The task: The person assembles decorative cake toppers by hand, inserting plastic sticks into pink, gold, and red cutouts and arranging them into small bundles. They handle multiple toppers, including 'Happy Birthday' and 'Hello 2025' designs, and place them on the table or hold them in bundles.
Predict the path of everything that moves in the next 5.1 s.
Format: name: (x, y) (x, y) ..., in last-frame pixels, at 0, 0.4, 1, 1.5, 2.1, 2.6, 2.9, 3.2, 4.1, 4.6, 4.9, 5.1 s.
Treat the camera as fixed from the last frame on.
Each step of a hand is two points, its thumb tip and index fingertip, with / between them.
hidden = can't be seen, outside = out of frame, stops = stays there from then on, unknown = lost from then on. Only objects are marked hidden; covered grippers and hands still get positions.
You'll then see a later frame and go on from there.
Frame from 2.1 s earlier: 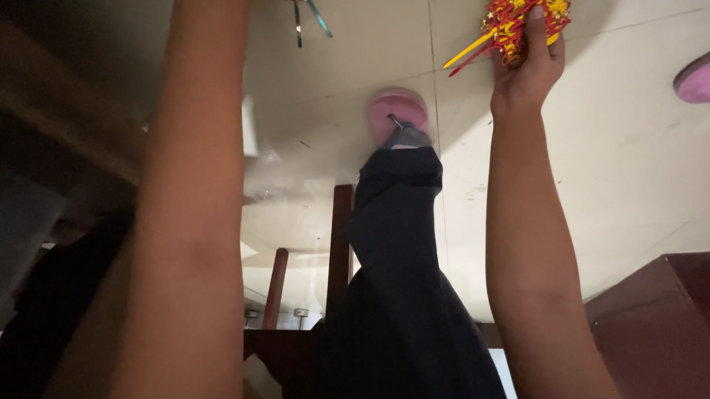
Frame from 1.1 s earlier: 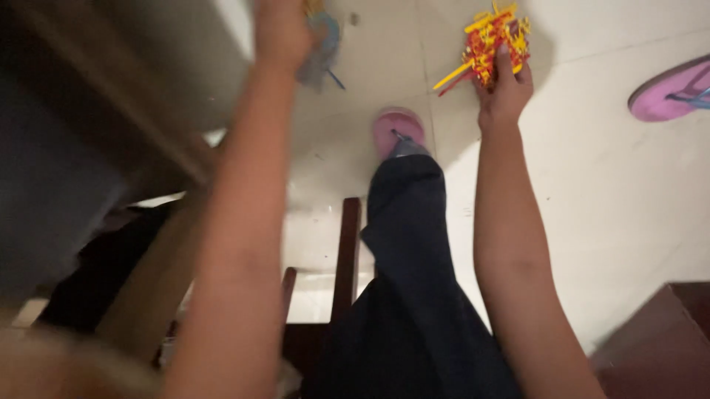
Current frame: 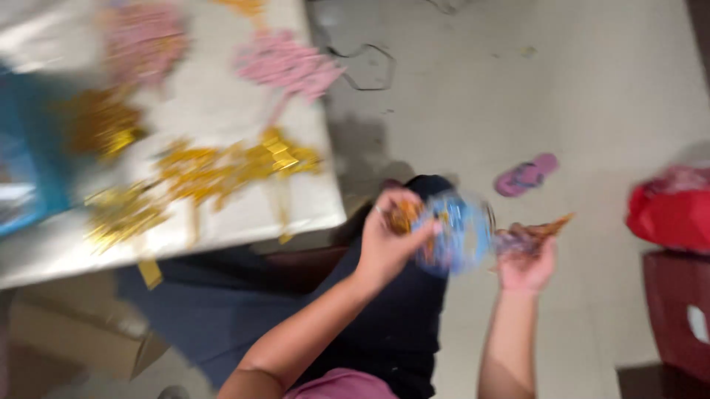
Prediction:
red and gold cake topper bundle: (526, 237) (381, 248) (246, 295) (378, 296) outside stops
stack of round Happy Birthday toppers: (453, 234) (292, 334) (202, 346) (227, 334) (283, 325) (301, 290) (336, 260) (346, 239) (307, 254) (291, 241) (310, 238) (320, 225)
gold Hello 2025 topper: (404, 215) (236, 320) (151, 361) (177, 345) (237, 314) (246, 295) (261, 291) (257, 317) (312, 362) (326, 339) (308, 342) (301, 333)
left hand: (433, 228)/(415, 206) (269, 328)/(244, 303) (176, 349)/(148, 342) (208, 338)/(174, 328) (267, 315)/(246, 295) (260, 284)/(254, 273) (233, 273)/(238, 262) (233, 277)/(238, 266) (311, 313)/(307, 281) (299, 285)/(310, 268) (295, 289)/(303, 272) (286, 283)/(293, 266)
right hand: (551, 236)/(540, 232) (428, 209)/(422, 187) (319, 241)/(314, 221) (413, 272)/(418, 259) (312, 338)/(312, 281) (343, 301)/(345, 261) (377, 273)/(375, 278) (375, 273)/(370, 277) (345, 273)/(336, 263) (335, 278)/(340, 257) (356, 232)/(358, 224) (372, 233)/(371, 218)

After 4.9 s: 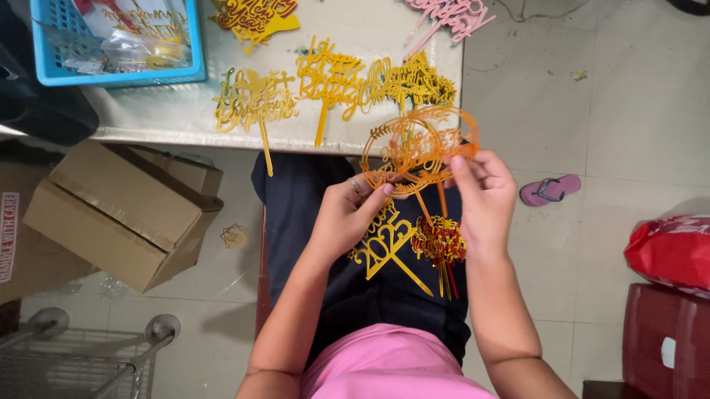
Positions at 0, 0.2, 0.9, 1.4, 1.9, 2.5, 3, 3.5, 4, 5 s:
stack of round Happy Birthday toppers: (416, 151) (434, 141) (414, 153) (413, 154) (417, 157) (407, 182) (385, 170) (452, 203) (491, 186) outside
gold Hello 2025 topper: (380, 239) (374, 231) (381, 238) (381, 239) (385, 253) (381, 263) (371, 259) (355, 261) (354, 261) (335, 259)
left hand: (388, 189)/(396, 178) (380, 181)/(386, 171) (389, 183)/(400, 167) (385, 185)/(395, 165) (390, 192)/(402, 178) (385, 202)/(400, 206) (366, 196)/(381, 202) (367, 209)/(375, 204) (363, 206)/(372, 202) (344, 202)/(349, 199)
right hand: (458, 159)/(461, 153) (475, 162)/(480, 150) (430, 169)/(436, 151) (428, 170)/(433, 151) (431, 169)/(432, 167) (418, 223)/(438, 182) (414, 225)/(413, 216) (466, 256)/(464, 253) (480, 242)/(479, 242) outside

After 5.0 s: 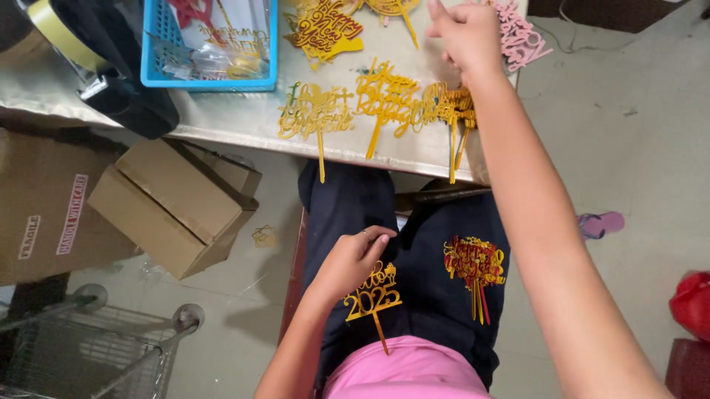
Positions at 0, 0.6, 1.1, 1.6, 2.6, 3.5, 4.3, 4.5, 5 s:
stack of round Happy Birthday toppers: (393, 6) hidden hidden hidden hidden hidden hidden hidden (503, 57)
gold Hello 2025 topper: (372, 293) (390, 284) (378, 292) (366, 278) (413, 265) (435, 249) (471, 271) (477, 269) (470, 260)
left hand: (386, 239)/(391, 235) (409, 233)/(411, 230) (388, 239)/(394, 239) (376, 227)/(384, 230) (421, 205)/(425, 197) (438, 276)/(439, 278) (466, 295)/(441, 293) (463, 291)/(451, 288) (465, 288)/(453, 287)
right hand: (432, 7)/(432, 33) (493, 137)/(493, 136) unknown

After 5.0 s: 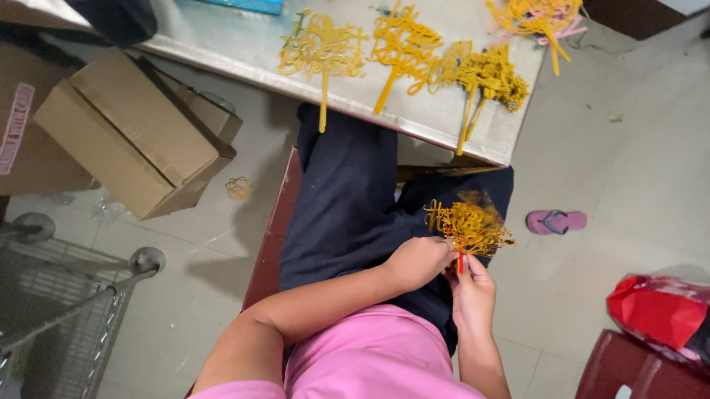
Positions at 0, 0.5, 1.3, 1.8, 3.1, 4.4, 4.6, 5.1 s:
red and gold cake topper bundle: (468, 225) (443, 210) (479, 261) (504, 250) (450, 235) (402, 226) (407, 227) (405, 234)
red Happy New Year topper: hidden (465, 176) (477, 170) (470, 205) hidden hidden hidden hidden
left hand: (456, 256)/(443, 255) (436, 243)/(428, 239) (466, 175)/(461, 149) (452, 206)/(449, 194) (452, 249)/(442, 214) (388, 225)/(381, 196) (397, 242)/(393, 202) (409, 241)/(400, 211)
right hand: (465, 258)/(461, 249) (459, 238)/(438, 238) (475, 289)/(466, 297) (496, 280)/(484, 281) (452, 263)/(466, 235) (408, 235)/(413, 231) (413, 236)/(419, 233) (419, 243)/(422, 223)

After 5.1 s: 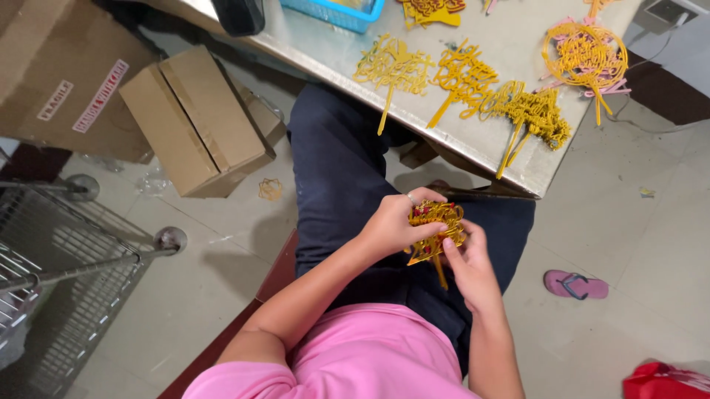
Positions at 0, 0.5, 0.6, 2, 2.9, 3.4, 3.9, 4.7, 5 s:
red and gold cake topper bundle: (436, 228) (469, 217) (480, 216) (447, 198) (477, 209) (485, 213) (482, 213) (481, 216) (480, 233)
gold Merry Christmas tree topper: hidden hidden hidden outside (548, 78) (569, 94) (555, 69) (572, 77) (577, 67)
gold script lettering topper: (505, 102) (505, 102) (505, 102) (505, 102) (505, 102) (505, 102) (517, 82) (537, 67) (537, 67)
left hand: (444, 227)/(441, 200) (382, 115)/(394, 86) (329, 21)/outside outside (512, 130)/(508, 105) (543, 140)/(556, 116) (519, 130)/(539, 95) (541, 137)/(549, 109) (529, 118)/(546, 98)
right hand: (448, 239)/(454, 223) (461, 234)/(460, 218) (473, 233)/(470, 219) (444, 219)/(439, 215) (462, 226)/(459, 218) (465, 226)/(464, 216) (465, 228)/(462, 217) (462, 228)/(460, 218) (468, 247)/(471, 237)

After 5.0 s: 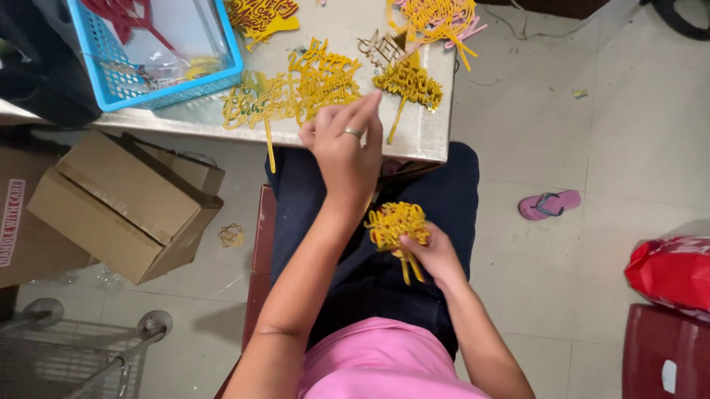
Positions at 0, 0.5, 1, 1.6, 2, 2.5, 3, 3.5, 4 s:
gold Merry Christmas tree topper: (388, 53) (381, 76) (393, 73) (470, 142) (549, 27) (650, 81) (617, 234) (554, 279) (489, 166)
stack of gold Merry Christmas toppers: (410, 83) (410, 83) (410, 83) (410, 83) (424, 87) (425, 134) (409, 181) (408, 180) (420, 166)
left hand: (375, 114)/(376, 93) (348, 137)/(348, 113) (357, 150)/(362, 122) (417, 167)/(425, 143) (405, 104)/(402, 102) (394, 145)/(395, 137) (381, 171)/(377, 171) (380, 174)/(377, 172) (391, 174)/(380, 167)
right hand: (404, 236)/(405, 224) (396, 248)/(405, 232) (441, 202)/(456, 177) (489, 143)/(489, 125) (562, 32)/(572, 25) (667, 108)/(678, 92) (605, 252)/(616, 251) (549, 294)/(600, 275) (504, 172)/(531, 160)

